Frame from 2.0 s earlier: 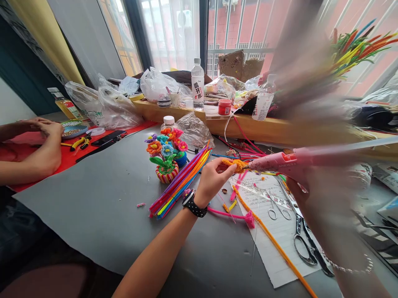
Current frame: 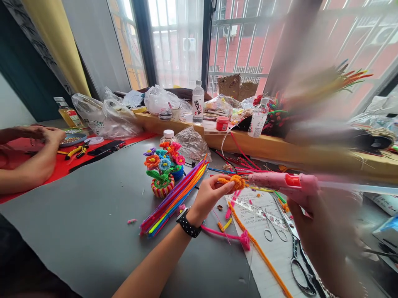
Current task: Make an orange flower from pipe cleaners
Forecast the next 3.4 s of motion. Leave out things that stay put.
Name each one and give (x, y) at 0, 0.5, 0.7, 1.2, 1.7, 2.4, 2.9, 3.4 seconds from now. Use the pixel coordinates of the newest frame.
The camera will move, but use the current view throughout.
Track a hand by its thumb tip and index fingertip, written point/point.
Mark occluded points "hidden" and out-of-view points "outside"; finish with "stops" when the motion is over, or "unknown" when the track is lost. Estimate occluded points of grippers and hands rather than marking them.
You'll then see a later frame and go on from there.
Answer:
orange pipe cleaner flower: (234, 182) (232, 176) (235, 179) (251, 196) (253, 199) (253, 201) (252, 200) (250, 194)
pink hot glue gun: (290, 184) (301, 192) (291, 203) hidden hidden hidden hidden hidden
left hand: (236, 184)/(235, 180) (227, 177)/(229, 174) (229, 180)/(232, 177) (248, 197)/(248, 192) (250, 200)/(250, 195) (253, 203)/(250, 199) (252, 201)/(250, 197) (249, 198)/(246, 192)
right hand: (293, 195)/(295, 180) (291, 197)/(302, 210) (284, 201)/(296, 209) (258, 211)/(261, 185) (260, 209)/(260, 190) (260, 208)/(259, 193) (259, 208)/(259, 191) (264, 204)/(261, 202)

